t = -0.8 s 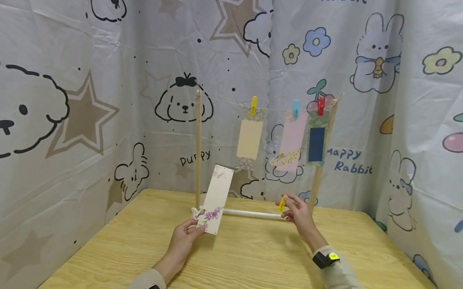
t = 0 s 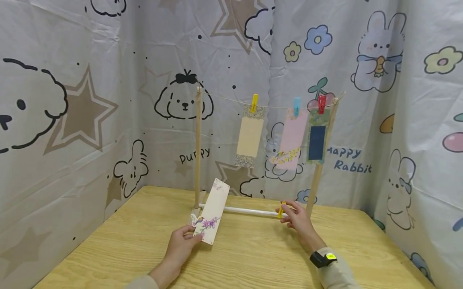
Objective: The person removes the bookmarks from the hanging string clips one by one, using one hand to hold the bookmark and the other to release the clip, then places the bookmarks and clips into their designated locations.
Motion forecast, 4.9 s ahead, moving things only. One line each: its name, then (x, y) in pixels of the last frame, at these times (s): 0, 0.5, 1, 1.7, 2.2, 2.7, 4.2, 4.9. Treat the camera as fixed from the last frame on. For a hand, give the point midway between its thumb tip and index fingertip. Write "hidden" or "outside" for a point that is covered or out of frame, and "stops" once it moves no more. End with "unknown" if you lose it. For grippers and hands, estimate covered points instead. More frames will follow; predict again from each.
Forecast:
white bookmark with purple flowers: (213, 211) (209, 220) (210, 231) (208, 232) stops
yellow clothespin: (281, 210) (281, 211) (282, 211) (284, 216) (284, 220) stops
left hand: (202, 231) (200, 236) (198, 240) (194, 237) (195, 238) (195, 240) (197, 245) (195, 247)
right hand: (279, 201) (281, 202) (282, 203) (281, 209) stops

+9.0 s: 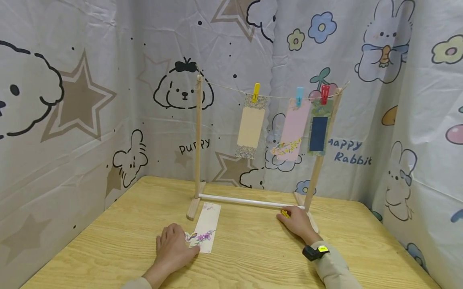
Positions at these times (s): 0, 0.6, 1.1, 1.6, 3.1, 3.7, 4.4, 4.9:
left hand: (193, 240) (194, 240) (194, 240) (194, 241) (194, 231) (196, 226) (201, 220) (205, 217)
right hand: (277, 210) (277, 211) (277, 212) (277, 212) (278, 198) (278, 193) (277, 189) (280, 183)

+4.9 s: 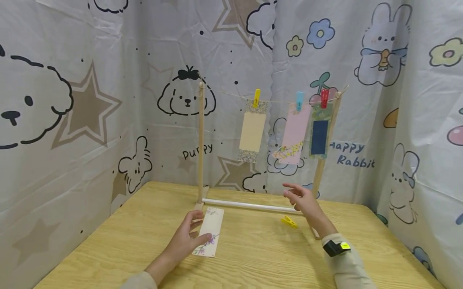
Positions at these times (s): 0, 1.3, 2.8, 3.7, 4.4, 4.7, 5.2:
left hand: (208, 220) (216, 204) (227, 192) (228, 191) (227, 190) (228, 187) (229, 182)
right hand: (282, 187) (278, 184) (277, 180) (277, 180) (277, 178) (276, 176) (275, 172)

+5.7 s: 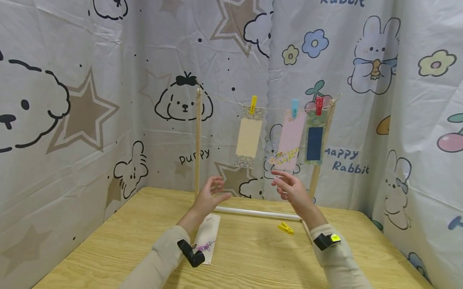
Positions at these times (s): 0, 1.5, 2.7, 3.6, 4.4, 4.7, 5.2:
left hand: (227, 184) (229, 176) (236, 166) (239, 160) stops
right hand: (272, 174) (270, 163) (269, 156) (266, 152) (266, 146) (266, 147) (268, 143)

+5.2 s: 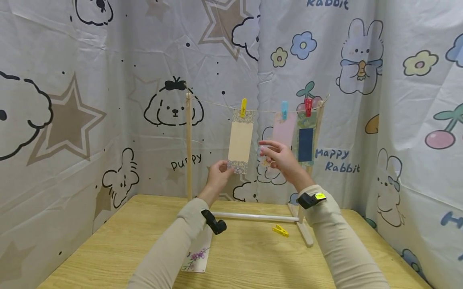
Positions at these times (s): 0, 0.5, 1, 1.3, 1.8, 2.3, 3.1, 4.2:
right hand: (259, 145) (257, 141) (258, 135) (260, 128) (255, 122) (251, 109) (256, 102) (240, 105)

